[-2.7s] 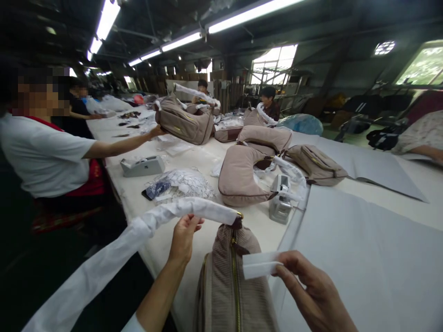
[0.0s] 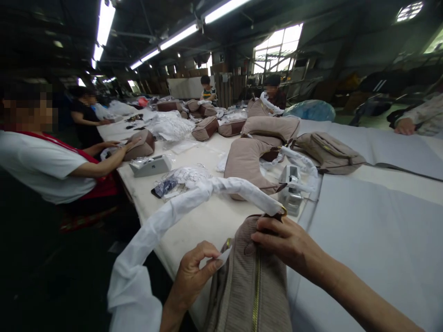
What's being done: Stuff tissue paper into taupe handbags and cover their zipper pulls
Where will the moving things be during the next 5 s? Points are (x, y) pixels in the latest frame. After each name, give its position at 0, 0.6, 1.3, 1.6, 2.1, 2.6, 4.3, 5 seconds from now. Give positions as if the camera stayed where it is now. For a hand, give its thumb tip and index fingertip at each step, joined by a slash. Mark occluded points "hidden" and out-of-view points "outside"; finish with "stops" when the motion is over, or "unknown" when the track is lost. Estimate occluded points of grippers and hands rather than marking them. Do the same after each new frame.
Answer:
taupe handbag with wrapped strap: (253, 277) (258, 279) (266, 271) (268, 272) (265, 272) (259, 272) (275, 265) (275, 265)
small white tissue sleeve: (223, 257) (233, 257) (247, 250) (249, 249) (252, 238) (243, 243) hidden (265, 235)
left hand: (221, 261)/(221, 263) (228, 258)/(231, 259) (251, 250)/(257, 245) (253, 245)/(261, 244) (245, 244)/(258, 241) (241, 244)/(253, 237) unknown
right hand: (260, 242)/(254, 239) (260, 244)/(254, 241) (262, 241)/(255, 240) (262, 239)/(257, 240) (260, 233)/(251, 236) (248, 232)/(245, 233) (296, 207)/(295, 212) (270, 235)/(278, 246)

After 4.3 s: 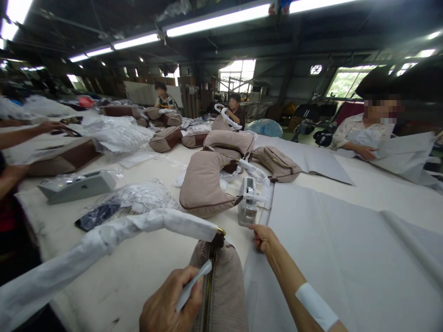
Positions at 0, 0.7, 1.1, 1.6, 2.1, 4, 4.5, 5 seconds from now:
taupe handbag with wrapped strap: (220, 288) (220, 288) (220, 288) (220, 288) (220, 288) (220, 307) (229, 317) outside
small white tissue sleeve: hidden (208, 271) (213, 271) (205, 288) (194, 283) (235, 276) hidden hidden
right hand: (251, 220)/(251, 226) (211, 271)/(222, 282) (213, 273)/(219, 281) (215, 293)/(229, 277) (208, 285)/(200, 272) (236, 301)/(236, 284) unknown

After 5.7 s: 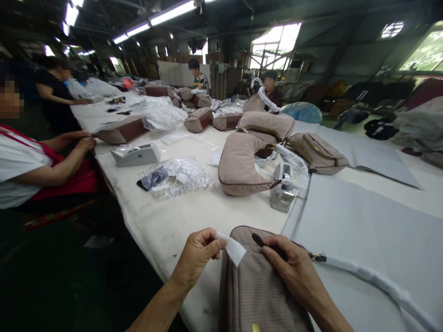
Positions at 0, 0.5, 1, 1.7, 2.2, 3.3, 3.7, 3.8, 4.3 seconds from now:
small white tissue sleeve: (232, 247) (231, 243) (227, 240) (244, 241) (258, 242) (247, 236) (255, 241) (256, 240) (243, 241)
left hand: (226, 239)/(223, 246) (232, 239)/(231, 239) (224, 235)/(227, 239) (241, 241)/(243, 246) (255, 243)/(257, 246) (251, 236)/(252, 241) (246, 241)/(256, 244) (247, 242)/(257, 246) (245, 245)/(255, 238)
right hand: (265, 247)/(263, 248) (260, 247)/(255, 246) (262, 250)/(256, 248) (261, 250)/(257, 249) (266, 246)/(260, 228) (257, 237)/(253, 243) (260, 239)/(251, 235) (261, 236)/(250, 234) (255, 242)/(252, 243)

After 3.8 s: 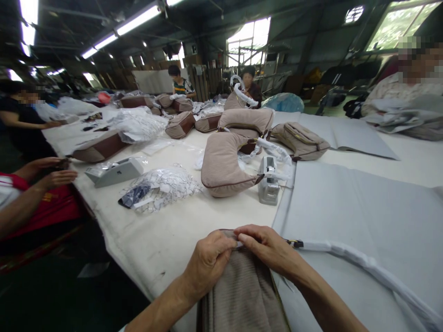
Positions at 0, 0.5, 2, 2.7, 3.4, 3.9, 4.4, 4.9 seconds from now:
small white tissue sleeve: (237, 243) (226, 246) (228, 244) (231, 244) (234, 243) (234, 247) (226, 247) hidden
left hand: (228, 248)/(240, 249) (226, 251)/(237, 241) (229, 244)/(232, 248) (225, 245)/(232, 243) (225, 247)/(232, 250) (227, 248)/(230, 254) (228, 252)/(226, 251) (225, 249)/(220, 255)
right hand: (242, 238)/(232, 238) (238, 245)/(236, 247) (279, 183)/(277, 188) (247, 226)/(250, 227) (239, 249)/(239, 250) (235, 258)/(239, 240) (226, 258)/(225, 248) (230, 254)/(227, 250)

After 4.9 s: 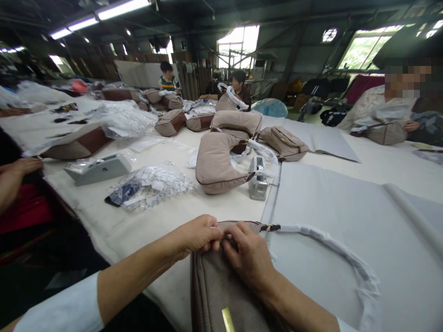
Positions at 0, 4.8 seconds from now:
left hand: (224, 236)/(219, 242) (194, 230)/(201, 225)
right hand: (227, 241)/(224, 238) (243, 258)/(243, 238)

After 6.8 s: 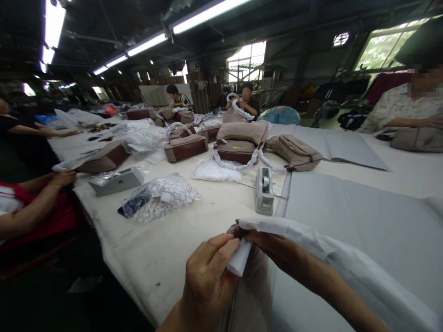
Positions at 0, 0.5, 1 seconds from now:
small white tissue sleeve: (239, 257) (230, 253) (225, 254)
right hand: (257, 238)/(245, 232) (246, 243)/(238, 242) (241, 235)/(238, 249)

